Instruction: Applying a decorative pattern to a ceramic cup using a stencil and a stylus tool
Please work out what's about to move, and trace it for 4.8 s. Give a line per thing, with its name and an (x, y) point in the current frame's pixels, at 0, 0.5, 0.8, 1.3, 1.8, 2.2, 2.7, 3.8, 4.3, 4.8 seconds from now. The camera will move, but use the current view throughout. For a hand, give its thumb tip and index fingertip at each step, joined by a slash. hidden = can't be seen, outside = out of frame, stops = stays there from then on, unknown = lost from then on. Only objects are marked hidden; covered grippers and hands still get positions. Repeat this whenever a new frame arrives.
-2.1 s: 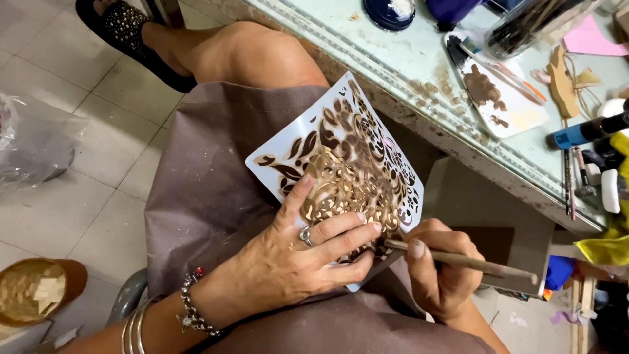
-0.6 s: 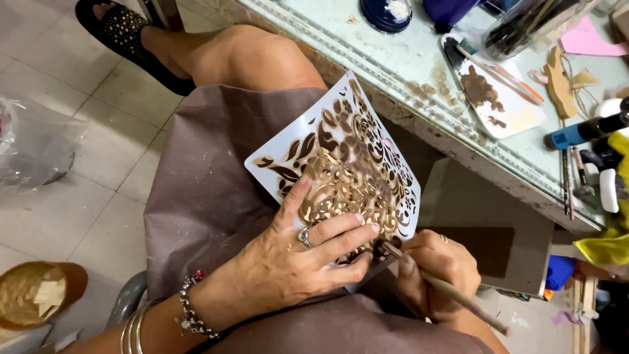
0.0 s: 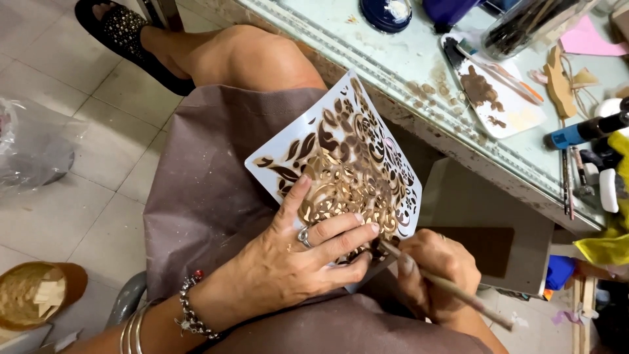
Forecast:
cream ceramic cup with brown floral pattern: (344, 202) (344, 201) (344, 201) (343, 201) (345, 201) (346, 202) (349, 204) (337, 195) (311, 222) (306, 232)
white floral stencil sheet: (338, 174) (339, 172) (338, 173) (338, 174) (341, 173) (341, 174) (349, 189) (503, 145) (490, 144) (491, 149)
wooden-handled stencil brush: (445, 284) (453, 267) (453, 265) (453, 271) (507, 271) (450, 254) (447, 264) (556, 268) (541, 278) (543, 287)
left hand: (351, 262)/(362, 262) (351, 261)/(362, 261) (353, 261)/(363, 260) (351, 260)/(362, 260) (349, 259)/(364, 259) (347, 258)/(367, 259) (363, 268)/(379, 266) (324, 249)/(281, 151) (290, 215)/(299, 180) (278, 221)/(291, 182)
right hand: (406, 255)/(412, 262) (409, 246)/(415, 244) (412, 246)/(417, 243) (411, 248)/(419, 246) (463, 245)/(448, 247) (410, 262)/(428, 249) (424, 266)/(429, 261) (530, 228)/(560, 246) (529, 229)/(544, 230) (527, 225)/(531, 227)

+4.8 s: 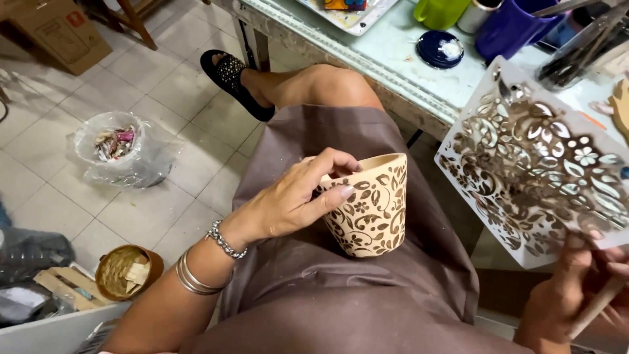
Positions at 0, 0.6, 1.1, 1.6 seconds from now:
cream ceramic cup with brown floral pattern: (366, 205) (360, 211) (362, 210) (340, 192)
white floral stencil sheet: (539, 165) (436, 215) (481, 215) (514, 190)
wooden-handled stencil brush: (599, 302) (526, 300) (578, 281) (592, 290)
left hand: (347, 189)/(356, 170) (343, 183)/(355, 181) (340, 181)/(354, 176) (338, 209)/(353, 181)
right hand: (579, 237)/(585, 242) (509, 311)/(508, 303) (560, 259)/(530, 260) (574, 245)/(588, 257)

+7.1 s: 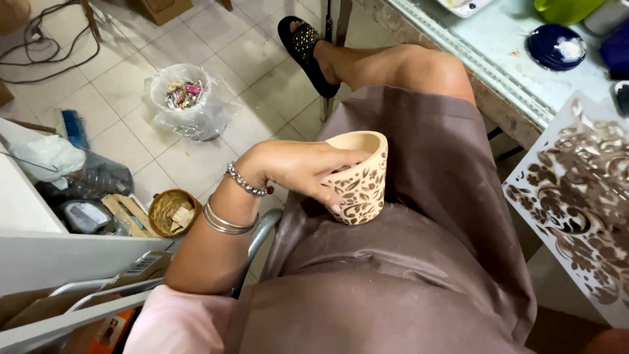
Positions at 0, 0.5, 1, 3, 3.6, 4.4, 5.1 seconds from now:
cream ceramic cup with brown floral pattern: (355, 177) (379, 176) (349, 142) (345, 123) (417, 167) (426, 172) (411, 161)
wooden-handled stencil brush: hidden hidden (593, 295) hidden (621, 271) (574, 261) (475, 280)
left hand: (343, 204)/(361, 172) (357, 198)/(368, 180) (317, 201)/(323, 158) (358, 163)/(354, 140) (434, 214)/(426, 198) (417, 174)/(400, 179) (404, 144)/(369, 160)

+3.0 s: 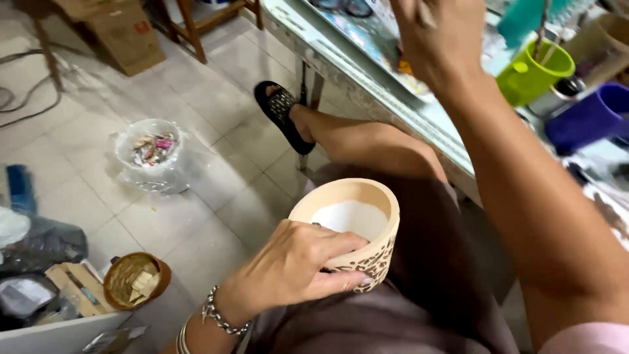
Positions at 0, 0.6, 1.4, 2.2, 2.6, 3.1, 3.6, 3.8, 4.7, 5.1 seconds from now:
cream ceramic cup with brown floral pattern: (347, 232) (419, 271) (430, 278) (413, 265) (413, 263) (412, 261) (413, 261) (413, 260) (389, 255) (387, 253)
left hand: (364, 275)/(357, 251) (442, 323)/(432, 305) (423, 285)/(404, 283) (405, 250)/(371, 264) (404, 250)/(376, 262) (404, 247)/(377, 260) (404, 247)/(375, 261) (402, 247)/(374, 261) (373, 242)/(348, 262) (369, 243)/(353, 259)

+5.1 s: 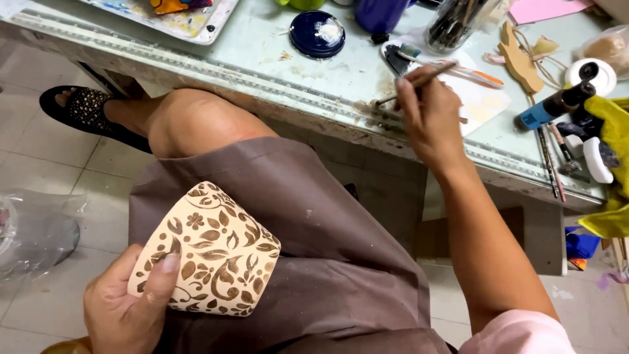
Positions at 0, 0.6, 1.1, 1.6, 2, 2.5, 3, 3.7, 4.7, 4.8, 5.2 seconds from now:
cream ceramic cup with brown floral pattern: (208, 252) (211, 252) (208, 252) (209, 254) (210, 255) (211, 253) (211, 254) (213, 256) (212, 254) (212, 254) (227, 251)
wooden-handled stencil brush: (417, 84) (432, 53) outside outside outside (568, 19) outside (471, 50) (396, 56) (394, 54) (431, 84)
long thin gray paintbrush: hidden hidden hidden outside outside (489, 53) outside hidden hidden hidden hidden
left hand: (172, 258)/(168, 283) (177, 257)/(170, 281) (177, 255)/(177, 275) (177, 256)/(165, 285) (177, 258)/(174, 280) (180, 257)/(171, 285) (180, 258)/(163, 289) (183, 260)/(169, 291) (183, 259)/(167, 290) (183, 258)/(168, 289) (202, 258)/(184, 282)
right hand: (404, 80)/(402, 89) (414, 43)/(413, 53) outside outside outside (533, 23)/(521, 43) outside (472, 23)/(448, 44) (384, 47)/(384, 66) (383, 45)/(385, 64) (407, 86)/(408, 86)

